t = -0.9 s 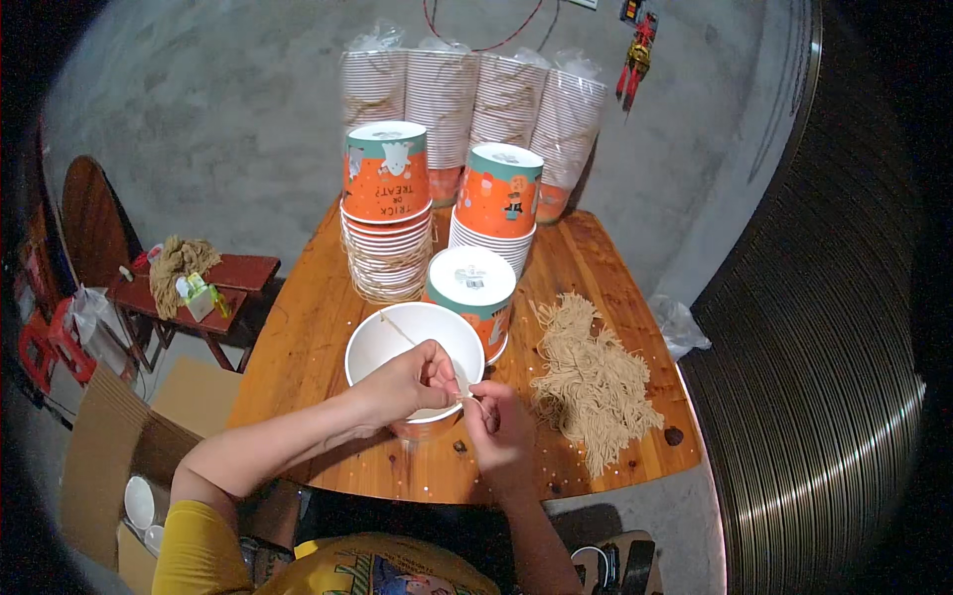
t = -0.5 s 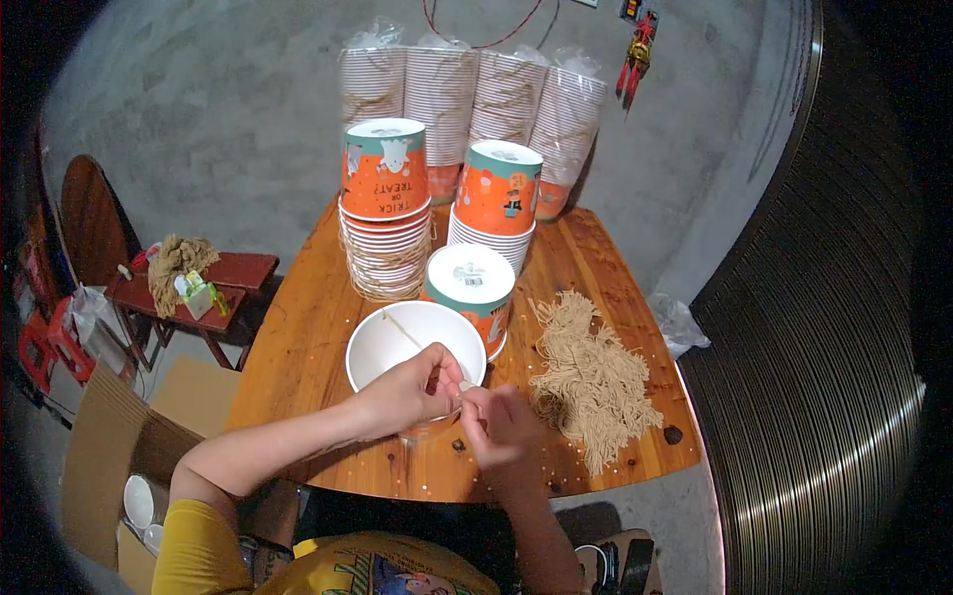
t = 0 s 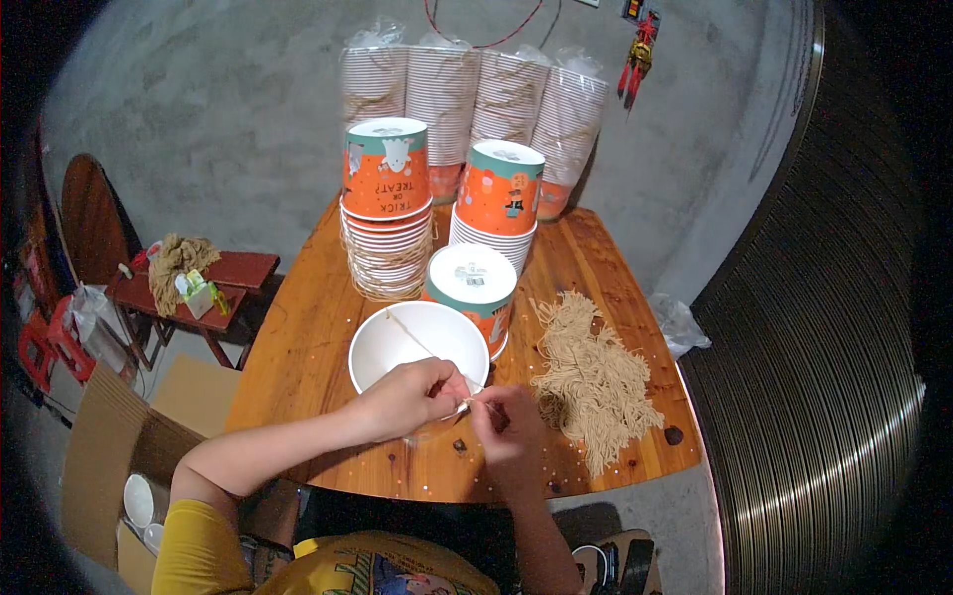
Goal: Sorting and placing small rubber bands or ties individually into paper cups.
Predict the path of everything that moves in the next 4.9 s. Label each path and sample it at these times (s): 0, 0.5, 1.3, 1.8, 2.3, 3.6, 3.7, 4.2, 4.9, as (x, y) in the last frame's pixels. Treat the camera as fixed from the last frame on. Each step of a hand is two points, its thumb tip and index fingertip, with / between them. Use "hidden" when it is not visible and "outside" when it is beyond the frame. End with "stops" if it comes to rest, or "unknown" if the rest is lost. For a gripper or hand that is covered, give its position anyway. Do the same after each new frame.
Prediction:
orange Halloween paper bucket with twine handle: (417, 358) (417, 357) (412, 363) (417, 371) (361, 382) (390, 161) stops
orange Halloween paper bucket: (472, 296) (472, 296) (472, 296) (472, 296) (472, 296) (472, 296) (472, 296) (477, 318) (510, 314)
left hand: (456, 399)/(456, 396) (450, 400)/(446, 399) (412, 432)/(403, 417) (404, 415)/(395, 420) (354, 371)/(351, 365) (404, 320)/(408, 309) (413, 323)/(417, 313) (421, 327)/(429, 328) (436, 279)/(427, 273)
right hand: (480, 404)/(483, 402) (484, 407)/(489, 403) (482, 407)/(484, 397) (424, 399)/(422, 391) (426, 407)/(431, 399) (442, 221)/(450, 215) (447, 265)/(470, 232) (494, 307)/(500, 281) (520, 334)/(508, 341)

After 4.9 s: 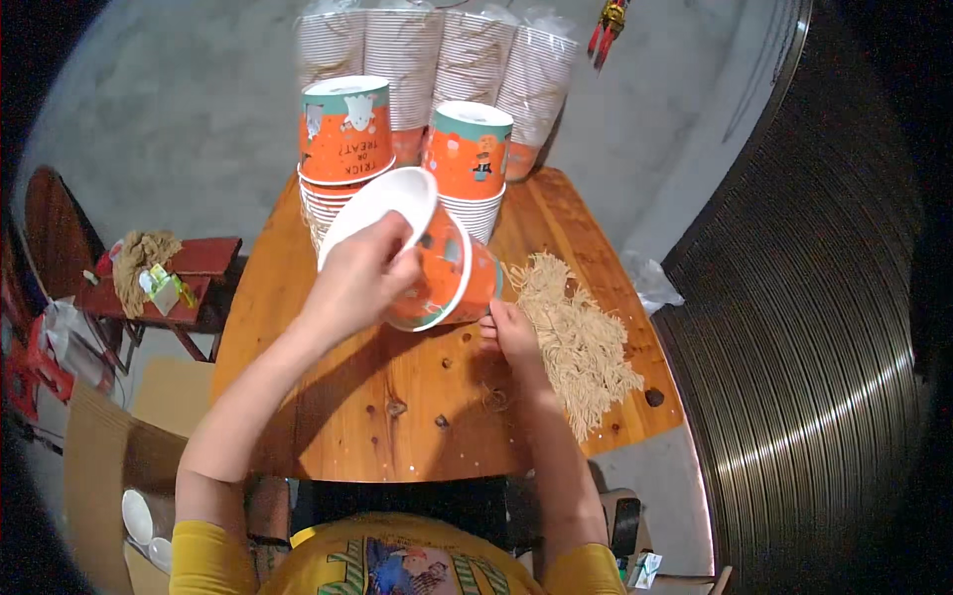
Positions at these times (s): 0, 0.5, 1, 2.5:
orange Halloween paper bucket: (465, 280) (487, 287) stops
orange Halloween paper bucket: (393, 245) (402, 217) (332, 282) (315, 326)
piece of tan twine: (497, 397) (484, 397) (459, 389) (373, 426)
left hand: (386, 253)/(376, 248) (387, 263)/(384, 250) (325, 334)/(321, 321) (348, 428)/(341, 412)
right hand: (477, 299)/(466, 306) (490, 385)/(480, 375) (461, 388)/(460, 377) (377, 424)/(377, 426)

